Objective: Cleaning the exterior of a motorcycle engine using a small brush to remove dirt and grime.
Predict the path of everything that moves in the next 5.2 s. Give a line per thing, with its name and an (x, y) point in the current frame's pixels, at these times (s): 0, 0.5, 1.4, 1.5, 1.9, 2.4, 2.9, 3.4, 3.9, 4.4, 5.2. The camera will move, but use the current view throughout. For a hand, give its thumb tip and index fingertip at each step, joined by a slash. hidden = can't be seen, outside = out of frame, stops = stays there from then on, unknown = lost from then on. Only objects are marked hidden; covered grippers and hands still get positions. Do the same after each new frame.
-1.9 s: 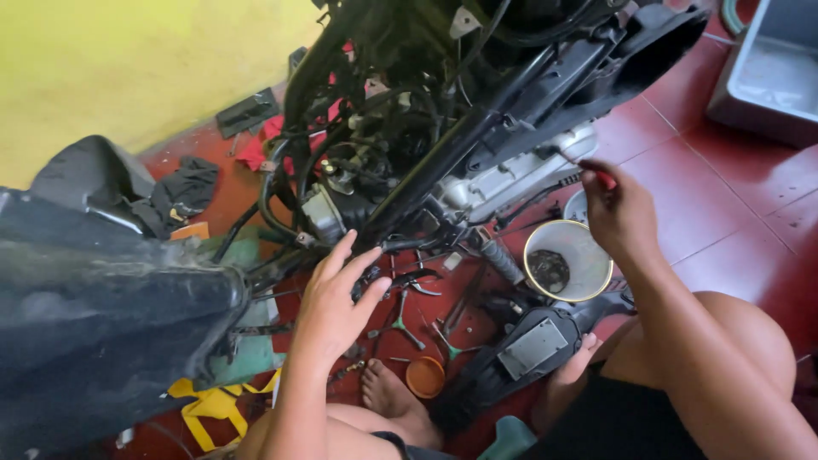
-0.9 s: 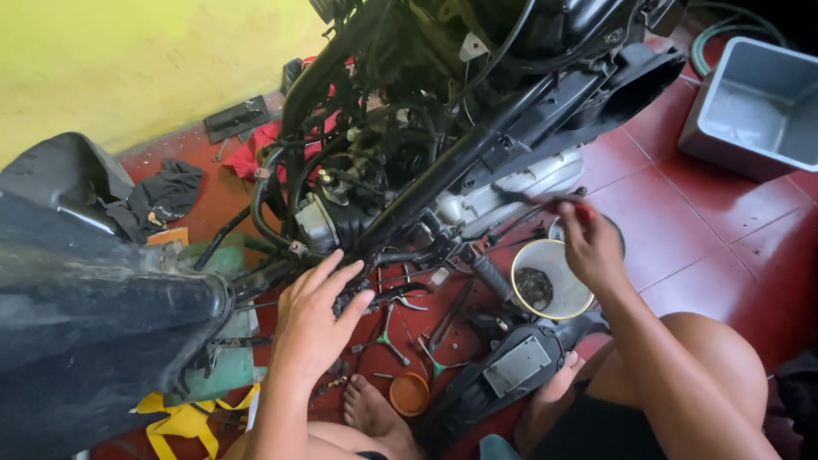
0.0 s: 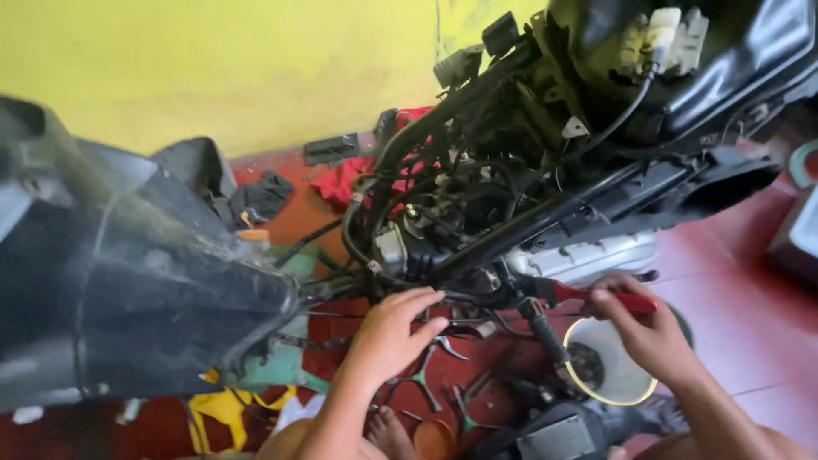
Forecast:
small red-handled brush: (591, 295) (570, 274) (639, 251) (654, 247) (627, 254) (591, 265) (580, 270) (612, 257) (631, 251) (599, 268) (619, 257)
left hand: (443, 318)/(443, 291) (457, 321)/(457, 300) (457, 336)/(462, 307) (453, 336)/(459, 307) (447, 340)/(453, 308) (441, 351)/(442, 310) (445, 351)/(446, 312) (442, 351)/(442, 311) (442, 351)/(442, 312) (441, 349)/(441, 309) (446, 352)/(446, 315)
right hand: (602, 284)/(590, 293) (562, 282)/(556, 273) (628, 252)/(622, 248) (641, 247)/(638, 242) (621, 249)/(608, 256) (597, 256)/(579, 258) (582, 270)/(570, 264) (609, 259)/(600, 256) (624, 252)/(618, 246) (607, 257)/(592, 273) (625, 246)/(605, 263)

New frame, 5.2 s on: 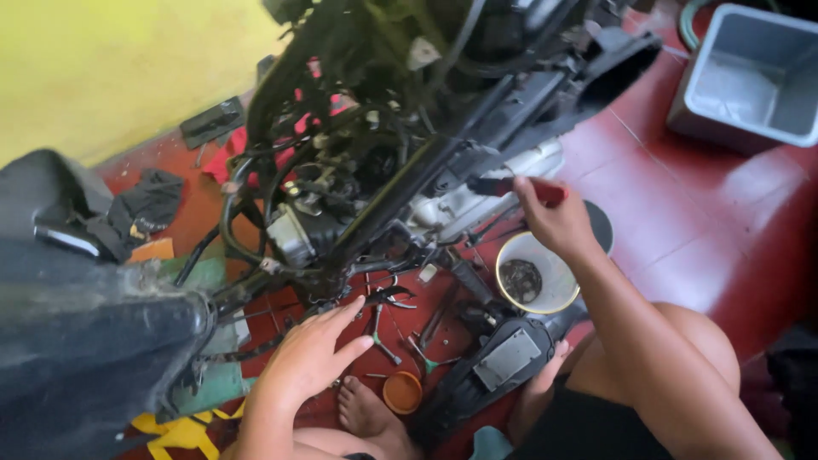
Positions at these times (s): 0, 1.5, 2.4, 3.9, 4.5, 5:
small red-handled brush: (518, 188) (486, 155) (489, 158) (492, 217) (410, 320) (246, 202)
left hand: (367, 339)/(362, 296) (437, 177)/(407, 190) (444, 178)/(423, 186) (356, 338)/(362, 312) (392, 333)/(393, 312) (266, 198)/(255, 202)
right hand: (520, 176)/(507, 196) (473, 156)/(481, 145) (474, 164)/(485, 150) (487, 223)/(479, 206) (412, 334)/(414, 302) (420, 297)/(416, 273)

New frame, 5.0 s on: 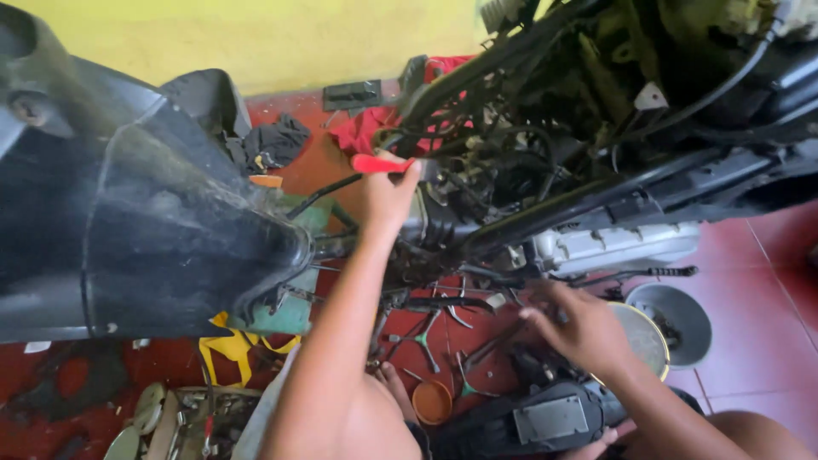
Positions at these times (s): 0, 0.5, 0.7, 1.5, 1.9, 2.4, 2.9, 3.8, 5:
small red-handled brush: (403, 166) (397, 162) (403, 166) (464, 211) (437, 203) (427, 207) (443, 225) (427, 200) (432, 210)
left hand: (421, 170)/(409, 169) (414, 163)/(406, 163) (423, 172)/(412, 180) (454, 202)/(459, 201) (441, 193)/(442, 192) (440, 216)/(434, 209) (450, 227)/(450, 222) (435, 216)/(433, 212) (441, 212)/(443, 206)
right hand: (529, 312)/(533, 289) (498, 315)/(504, 304) (503, 313)/(507, 304) stops

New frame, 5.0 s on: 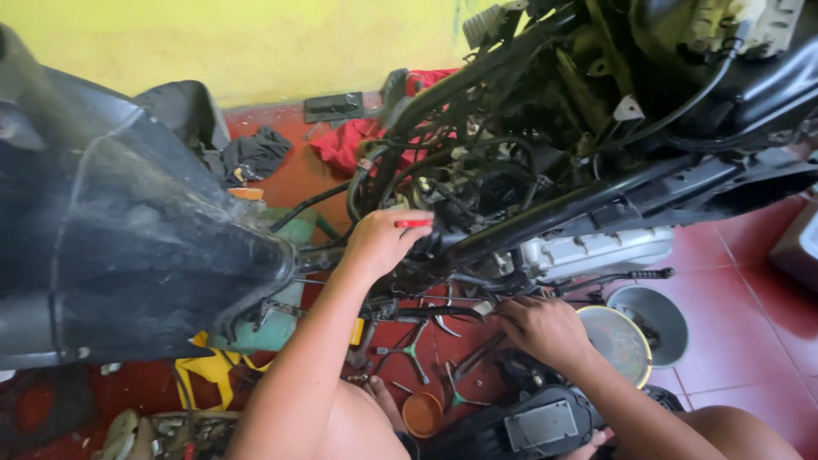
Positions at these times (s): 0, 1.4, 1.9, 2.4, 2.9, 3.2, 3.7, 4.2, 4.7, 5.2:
small red-handled brush: (419, 224) (416, 221) (431, 235) (454, 208) (463, 157) (482, 182) (466, 155) (504, 132) (510, 112) (523, 120)
left hand: (428, 226)/(430, 219) (416, 227)/(411, 223) (427, 233)/(440, 224) (465, 210)/(465, 193) (480, 167)/(467, 169) (494, 184)/(487, 178) (498, 151)/(483, 168) (529, 124)/(521, 130) (542, 109)/(528, 126) (553, 120)/(537, 136)
right hand: (497, 322)/(501, 316) (503, 322)/(514, 317) (504, 318)/(513, 317) (499, 320)/(510, 318) (496, 315)/(504, 311) (493, 315)/(496, 310) (492, 315)/(493, 309) (491, 312)/(504, 313) stops

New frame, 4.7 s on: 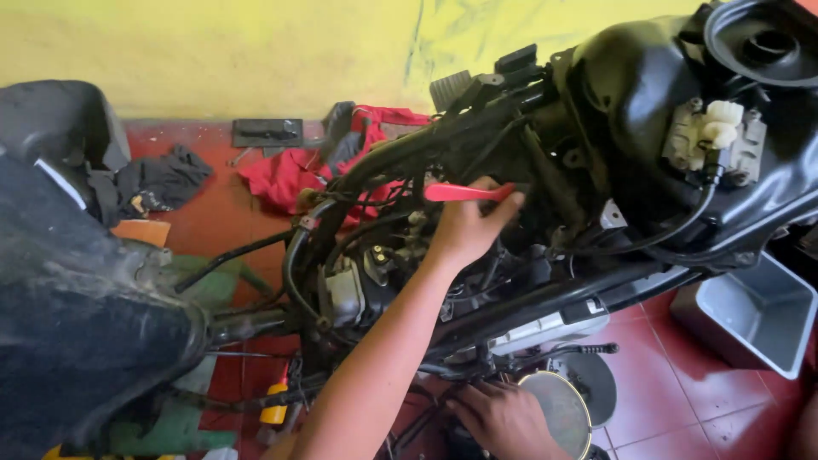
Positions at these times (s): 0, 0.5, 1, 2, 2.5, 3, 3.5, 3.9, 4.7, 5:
small red-handled brush: (483, 193) (497, 203) (535, 208) (494, 215) (470, 260) (528, 255) (517, 222) (504, 208) (516, 222) (481, 222)
left hand: (518, 195)/(502, 210) (529, 209)/(510, 221) (562, 221)/(553, 222) (516, 250)/(508, 246) (499, 281)/(500, 263) (564, 265)/(567, 240) (553, 236)/(555, 219) (539, 219)/(541, 210) (550, 241)/(545, 257) (519, 238)/(519, 237)
right hand: (450, 404)/(463, 401) (449, 402)/(460, 402) (449, 403)/(459, 402) (456, 410)/(466, 406) outside/(477, 452) outside/(476, 451) (463, 454)/(470, 441) (462, 451)/(471, 439) (459, 441)/(471, 435) (457, 448)/(474, 443)

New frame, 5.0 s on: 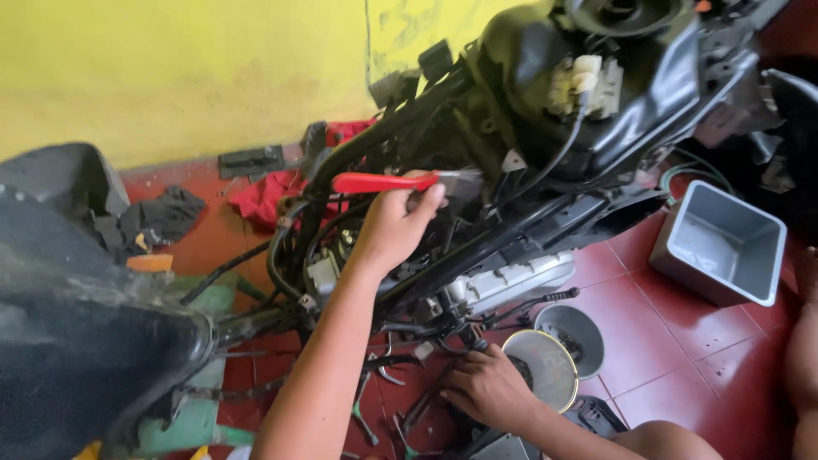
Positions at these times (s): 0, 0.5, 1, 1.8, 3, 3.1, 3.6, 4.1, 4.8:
small red-handled brush: (409, 183) (405, 196) (420, 188) (429, 194) (456, 167) (448, 169) (438, 162) (432, 148) (405, 140)
left hand: (439, 189)/(445, 192) (435, 202)/(437, 202) (446, 187)/(446, 179) (449, 188)/(449, 180) (476, 177)/(473, 182) (476, 181)/(473, 188) (465, 173)/(468, 180) (450, 156)/(454, 165) (423, 150)/(428, 157)
right hand: (439, 391)/(455, 387) (440, 396)/(453, 389) (437, 390)/(450, 386) (438, 391)/(455, 388) (434, 381)/(441, 377) (433, 381)/(440, 376) (456, 354)/(452, 334) (525, 203)/(529, 192) (514, 188)/(526, 197)

